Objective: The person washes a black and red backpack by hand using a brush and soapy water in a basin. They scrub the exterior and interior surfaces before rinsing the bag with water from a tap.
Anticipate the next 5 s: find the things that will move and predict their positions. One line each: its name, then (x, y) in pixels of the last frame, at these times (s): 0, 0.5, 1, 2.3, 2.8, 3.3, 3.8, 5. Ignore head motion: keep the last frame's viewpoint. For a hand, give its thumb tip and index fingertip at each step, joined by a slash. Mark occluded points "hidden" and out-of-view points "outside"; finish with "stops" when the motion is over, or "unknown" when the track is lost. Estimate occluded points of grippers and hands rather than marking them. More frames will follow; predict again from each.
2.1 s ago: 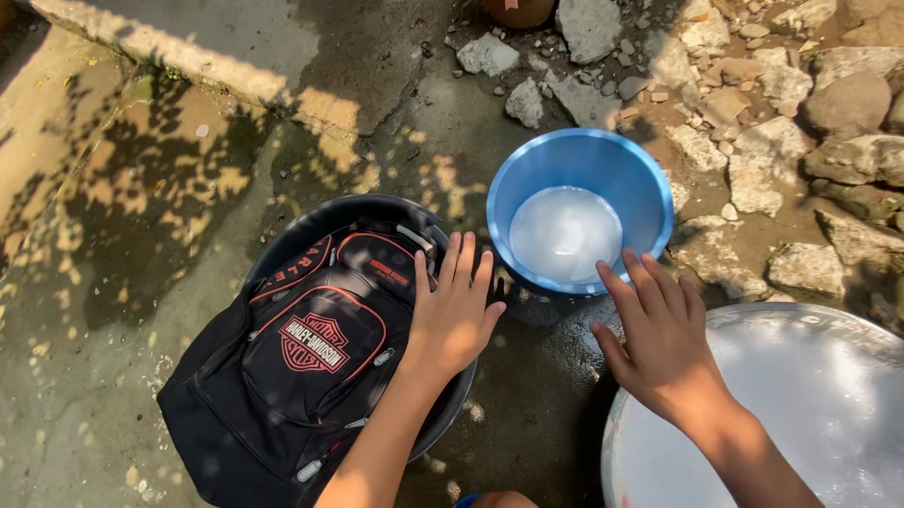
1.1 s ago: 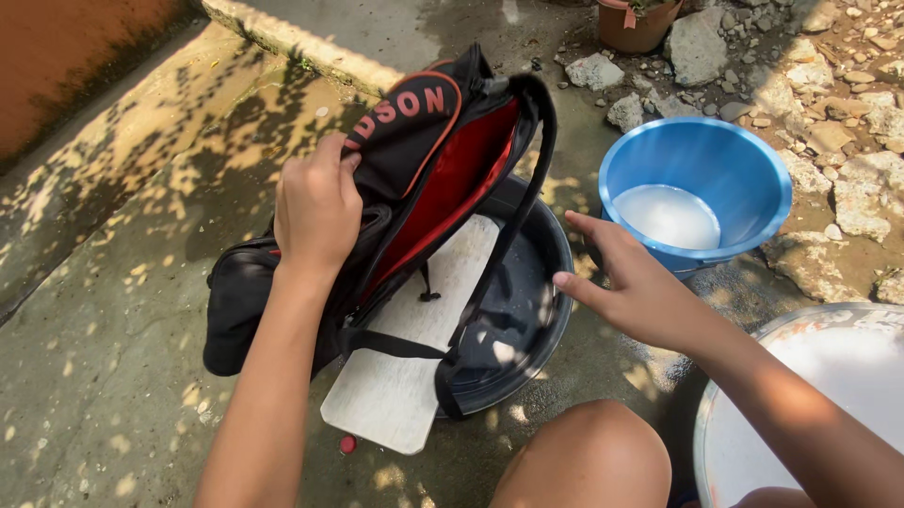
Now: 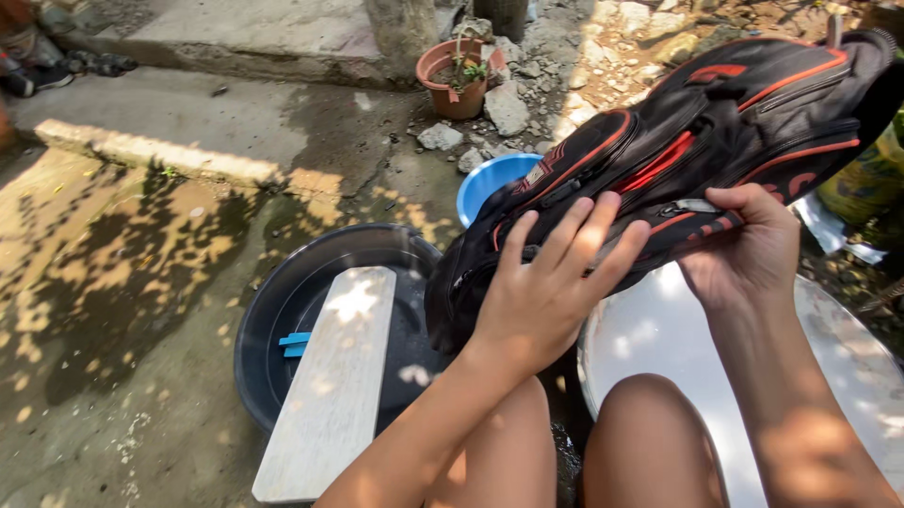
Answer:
black and red backpack: (664, 176) (860, 288) (776, 353) (800, 346) (802, 341) (777, 346) (784, 351) (568, 293)
blue scrub brush: (295, 344) (295, 344) (295, 344) (295, 344) (295, 344) (295, 344) (295, 344) (293, 323)
left hand: (613, 275)/(640, 222) (695, 345)/(742, 333) (671, 437)/(712, 425) (726, 442)/(744, 399) (737, 390)/(743, 343) (680, 431)/(695, 430) (698, 439)/(707, 442) (328, 311)/(317, 304)
right hand: (711, 205)/(725, 204) (884, 344)/(901, 354) (800, 455)/(799, 463) (820, 440)/(792, 427) (819, 503)/(810, 499) (729, 411)/(715, 410) (755, 451)/(764, 423) (410, 287)/(389, 259)

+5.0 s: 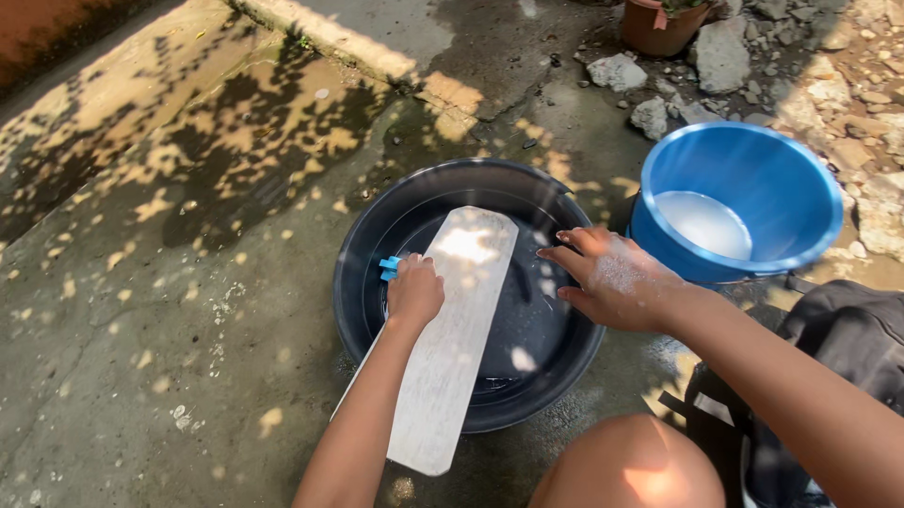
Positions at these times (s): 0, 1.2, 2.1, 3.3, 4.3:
black and red backpack: (833, 388) (833, 388) outside outside outside
blue scrub brush: (391, 268) (625, 219) outside hidden hidden
left hand: (442, 282)/(431, 269) (606, 235)/(583, 226) outside outside outside
right hand: (565, 297)/(542, 252) (700, 261)/(717, 235) outside outside unknown

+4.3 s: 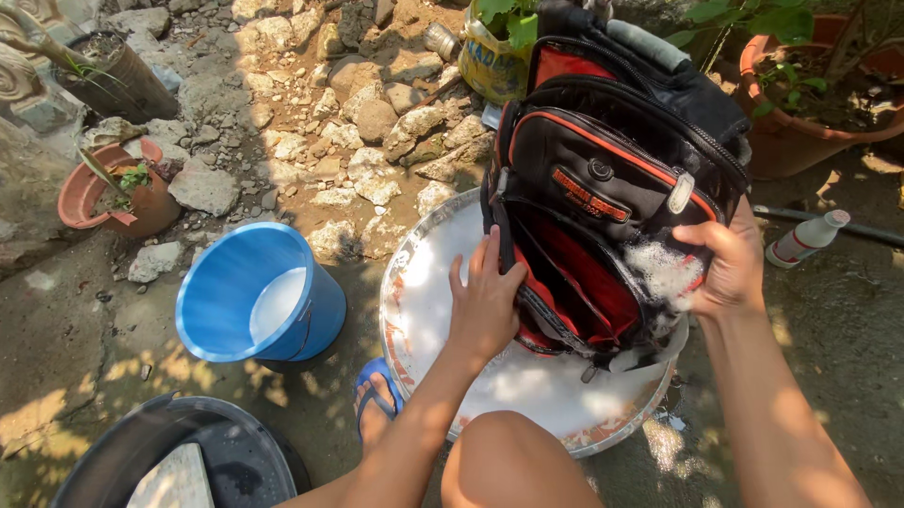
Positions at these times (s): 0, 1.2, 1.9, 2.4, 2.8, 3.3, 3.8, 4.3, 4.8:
black and red backpack: (614, 198) (552, 233) (518, 232) (432, 261) (496, 235) (522, 226) (527, 241) (532, 254) (521, 272)
balled black sock: hidden hidden (478, 287) outside outside stops
left hand: (507, 307)/(522, 277) (521, 311)/(514, 274) (409, 288)/(414, 310) outside (350, 288)/(347, 269) (449, 310)/(468, 284) (499, 283)/(496, 176) (460, 403)/(460, 363) (436, 420)/(443, 384)
right hand: (682, 234)/(696, 163) (601, 273)/(635, 209) (562, 271)/(606, 216) (460, 304)/(492, 250) (541, 255)/(563, 224) (570, 228)/(587, 176) (594, 247)/(593, 203) (627, 269)/(651, 265) (622, 334)/(646, 314)

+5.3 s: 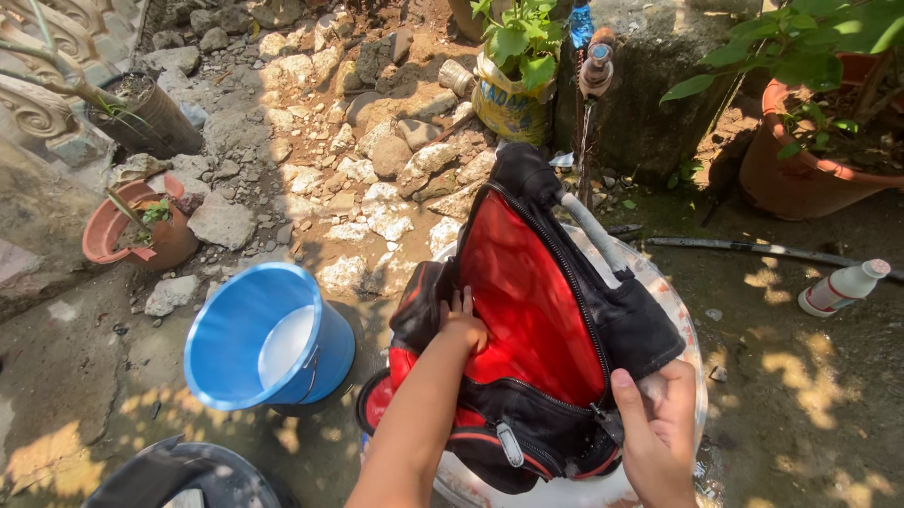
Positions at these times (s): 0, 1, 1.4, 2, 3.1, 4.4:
black and red backpack: (523, 332) (511, 336) (502, 326) (482, 333) (510, 346) (440, 310)
balled black sock: hidden (261, 417) outside (40, 372) stops
left hand: (473, 350)/(476, 335) (222, 376)/(235, 373) outside (362, 377)/(363, 319) (448, 452)/(469, 390) (406, 231)/(379, 228)
right hand: (623, 378)/(638, 367) (578, 375)/(608, 364) (553, 339)/(571, 334) (557, 340)/(579, 359) (574, 371)/(572, 422) (615, 385)/(629, 367)

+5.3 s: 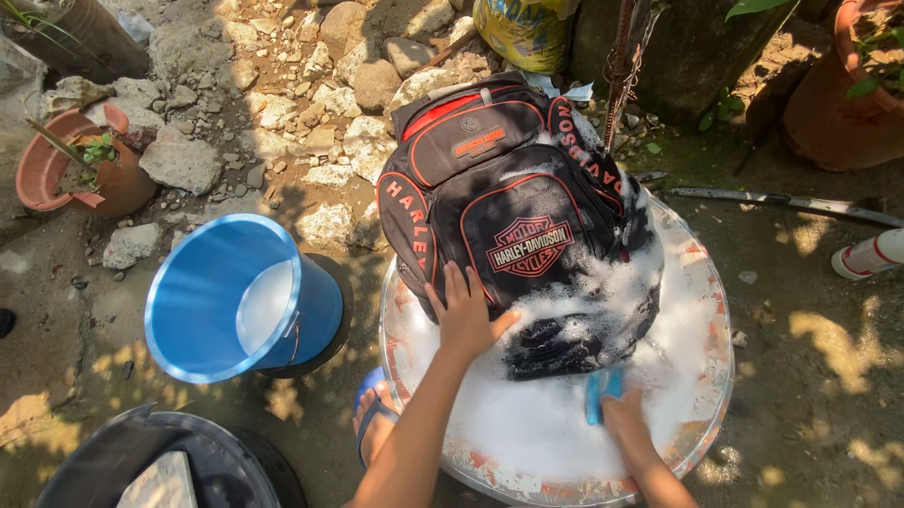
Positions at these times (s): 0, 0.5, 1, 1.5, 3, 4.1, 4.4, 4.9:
black and red backpack: (516, 226) (510, 255) (515, 267) (511, 269) (522, 284) (502, 273) (492, 271) (501, 272)
blue scrub brush: (603, 392) (672, 394) (491, 308) (541, 264) (595, 470) (590, 460) (607, 285) (576, 311)
left hand: (513, 316)/(463, 274) (487, 377)/(482, 333) (500, 333)/(477, 308) (497, 345)/(498, 335) (548, 296)/(532, 279) (496, 376)/(506, 370) (516, 397)/(519, 388) (511, 409)/(514, 403)
right hand: (607, 398)/(611, 389) (694, 400)/(681, 377) (504, 339)/(514, 282) (525, 308)/(551, 264) (612, 496)/(584, 424) (612, 478)/(604, 444) (591, 320)/(613, 275) (561, 335)/(589, 323)

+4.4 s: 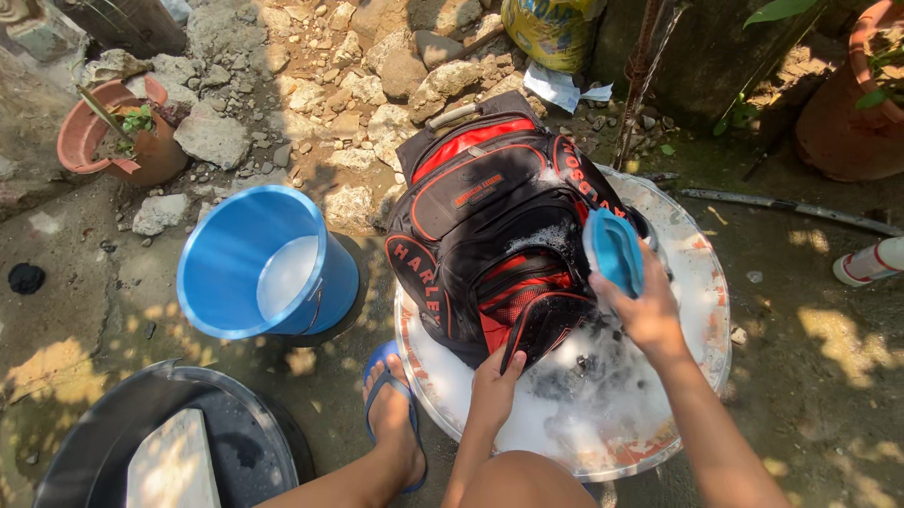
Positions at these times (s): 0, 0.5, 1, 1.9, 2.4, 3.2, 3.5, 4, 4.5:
black and red backpack: (508, 240) (516, 243) (517, 255) (526, 242) (485, 308) (475, 316) (483, 316) (473, 318) (477, 322)
blue scrub brush: (614, 254) (584, 280) (629, 341) (631, 331) (612, 240) (657, 310) (591, 330) (555, 364) (565, 356)
left hand: (524, 353)/(526, 348) (518, 367)/(520, 364) (521, 368)/(524, 369) (500, 250)/(466, 222) (476, 335)/(458, 356) (496, 319)/(482, 301) (487, 299)/(491, 285) (500, 312)/(501, 293) (504, 321)/(510, 305)
right hand: (598, 283)/(620, 247) (569, 300)/(595, 292) (606, 352)/(638, 340) (628, 332)/(614, 333) (604, 257)/(607, 254) (649, 307)/(655, 310) (573, 346)/(598, 326) (545, 361)/(563, 349) (550, 345)/(573, 344)

